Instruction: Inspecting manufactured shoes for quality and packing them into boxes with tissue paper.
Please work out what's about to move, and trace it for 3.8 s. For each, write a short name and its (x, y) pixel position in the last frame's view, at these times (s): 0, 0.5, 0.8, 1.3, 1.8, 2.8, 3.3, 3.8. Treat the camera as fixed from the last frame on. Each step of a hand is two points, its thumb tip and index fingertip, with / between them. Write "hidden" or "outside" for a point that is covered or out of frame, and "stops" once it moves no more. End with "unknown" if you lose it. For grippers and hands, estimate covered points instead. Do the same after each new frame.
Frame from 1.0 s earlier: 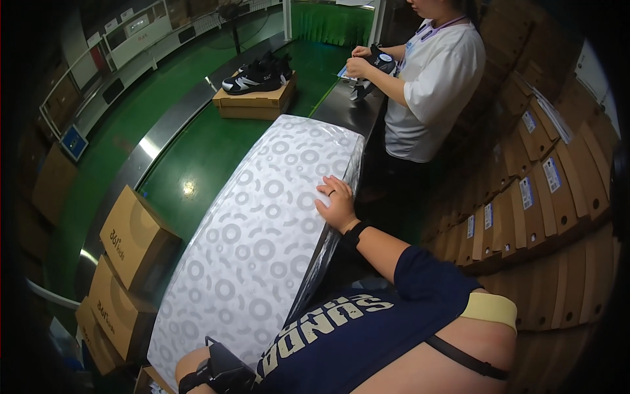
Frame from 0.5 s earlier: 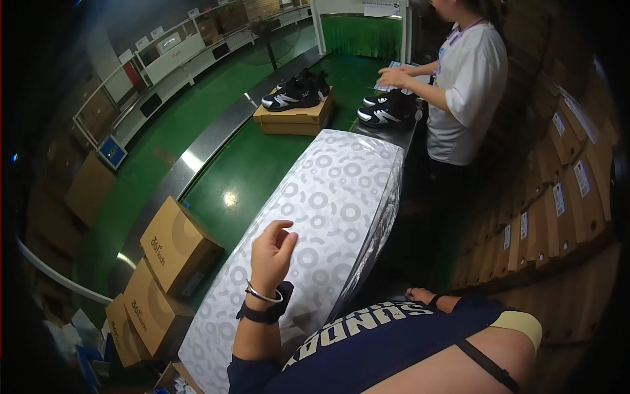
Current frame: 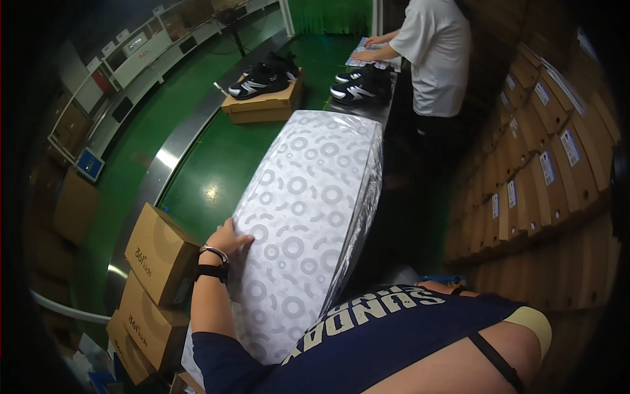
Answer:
black sneaker with white logo: (258, 84) (258, 84) (258, 84) (258, 84) (254, 101) (207, 135) stops
black sneaker with white logo: (282, 69) (282, 69) (282, 69) (282, 69) (266, 84) (223, 112) stops
brown cardboard shoebox: (263, 103) (263, 103) (263, 103) (263, 103) (250, 119) (215, 153) stops
brown 361 kids shoebox: (151, 320) (151, 320) (151, 320) (151, 320) (151, 320) (129, 329) (129, 305) (134, 306)
brown 361 kids shoebox: (128, 350) (128, 350) (128, 350) (128, 350) (128, 350) (128, 350) (109, 348) (117, 332)
left hand: (251, 236)/(231, 216) (252, 237)/(229, 215) (252, 240)/(229, 217) (255, 243)/(229, 219) (265, 258)/(236, 249) (138, 337)/(143, 339) (122, 334)/(125, 333) (137, 349)/(144, 352)
right hand: (420, 292)/(420, 294) (416, 288)/(416, 292) (410, 287)/(411, 290) (351, 127)/(348, 127) (295, 97)/(298, 98) (247, 250)/(220, 233) (257, 249)/(226, 231) (261, 253)/(233, 232)

